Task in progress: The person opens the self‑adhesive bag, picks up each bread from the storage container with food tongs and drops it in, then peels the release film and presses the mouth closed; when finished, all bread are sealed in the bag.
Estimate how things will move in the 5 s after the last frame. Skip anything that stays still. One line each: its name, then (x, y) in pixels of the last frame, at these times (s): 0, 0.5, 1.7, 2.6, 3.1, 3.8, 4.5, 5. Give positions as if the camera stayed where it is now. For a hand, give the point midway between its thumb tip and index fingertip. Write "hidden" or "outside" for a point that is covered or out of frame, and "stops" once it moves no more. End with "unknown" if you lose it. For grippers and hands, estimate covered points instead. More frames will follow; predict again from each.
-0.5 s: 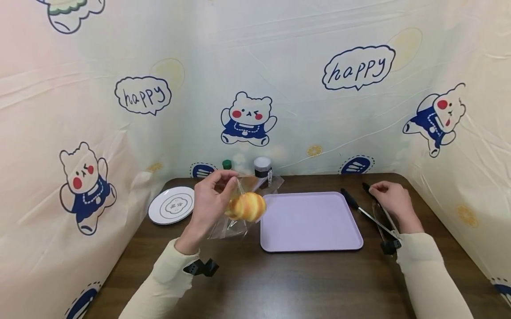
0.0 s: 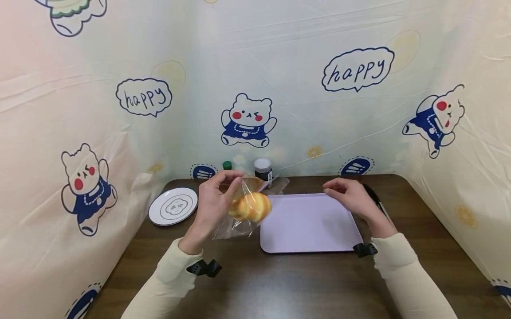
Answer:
clear plastic bag with bread: (248, 208) (257, 208) (266, 205) (268, 206) (271, 206) (273, 208) (276, 208) (292, 214)
left hand: (235, 178) (242, 179) (238, 182) (236, 185) (232, 182) (231, 191) (238, 190) (259, 191)
right hand: (318, 190) (278, 197) (287, 187) (288, 185) (295, 179) (300, 185) (299, 186) (292, 189)

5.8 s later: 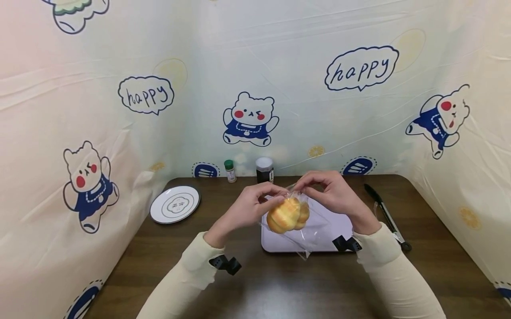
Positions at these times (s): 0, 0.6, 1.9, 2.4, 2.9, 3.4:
clear plastic bag with bread: (288, 215) (293, 212) (276, 207) (255, 213) (235, 220) (236, 217)
left hand: (278, 198) (263, 205) (240, 194) (225, 190) (211, 198) (212, 198)

